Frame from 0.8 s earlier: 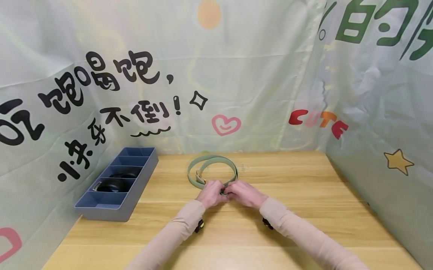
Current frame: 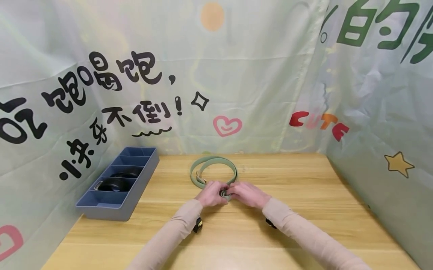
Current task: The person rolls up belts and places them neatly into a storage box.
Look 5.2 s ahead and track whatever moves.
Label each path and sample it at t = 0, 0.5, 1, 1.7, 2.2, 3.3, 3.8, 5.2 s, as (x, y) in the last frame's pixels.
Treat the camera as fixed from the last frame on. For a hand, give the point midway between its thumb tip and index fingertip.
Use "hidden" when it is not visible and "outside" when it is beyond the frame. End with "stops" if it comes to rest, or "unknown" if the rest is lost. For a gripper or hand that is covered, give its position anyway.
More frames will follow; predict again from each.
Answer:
green belt with gold buckle: (214, 173) (216, 173) (216, 174) (216, 173) (216, 174) (216, 174) (217, 174) (226, 167)
left hand: (233, 198) (233, 200) (233, 200) (231, 199) (232, 200) (232, 200) (233, 200) (201, 177)
right hand: (231, 198) (232, 199) (231, 199) (232, 199) (231, 199) (232, 198) (231, 199) (257, 194)

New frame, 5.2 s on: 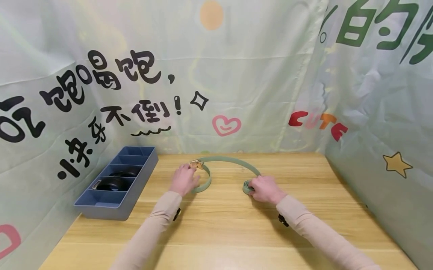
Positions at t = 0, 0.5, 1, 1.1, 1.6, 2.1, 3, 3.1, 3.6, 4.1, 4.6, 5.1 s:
green belt with gold buckle: (225, 167) (218, 166) (214, 170) stops
left hand: (200, 176) (190, 182) (224, 199) (227, 201) (229, 200) (230, 200) (228, 201) stops
right hand: (256, 194) (251, 196) (231, 201) (230, 201) stops

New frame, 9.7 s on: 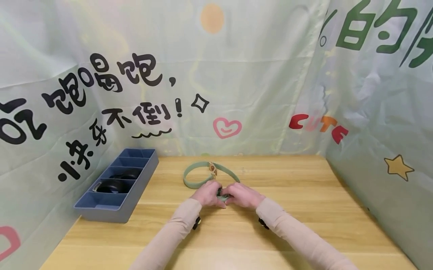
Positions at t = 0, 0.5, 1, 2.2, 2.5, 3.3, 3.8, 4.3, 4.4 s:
green belt with gold buckle: (214, 177) (216, 177) (217, 178) (224, 181) (228, 181) (227, 181) stops
left hand: (227, 201) (228, 201) (229, 201) (202, 184) (209, 180) (216, 185) (233, 201) (231, 204) (231, 204)
right hand: (227, 203) (227, 202) (228, 203) (235, 200) (234, 198) (236, 198) (234, 202) (232, 203) (231, 203)

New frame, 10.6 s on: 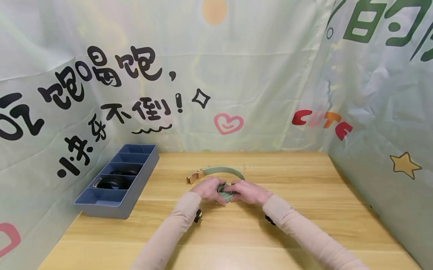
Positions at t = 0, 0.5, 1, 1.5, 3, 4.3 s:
left hand: (230, 198) (229, 188) (230, 190) (229, 194) stops

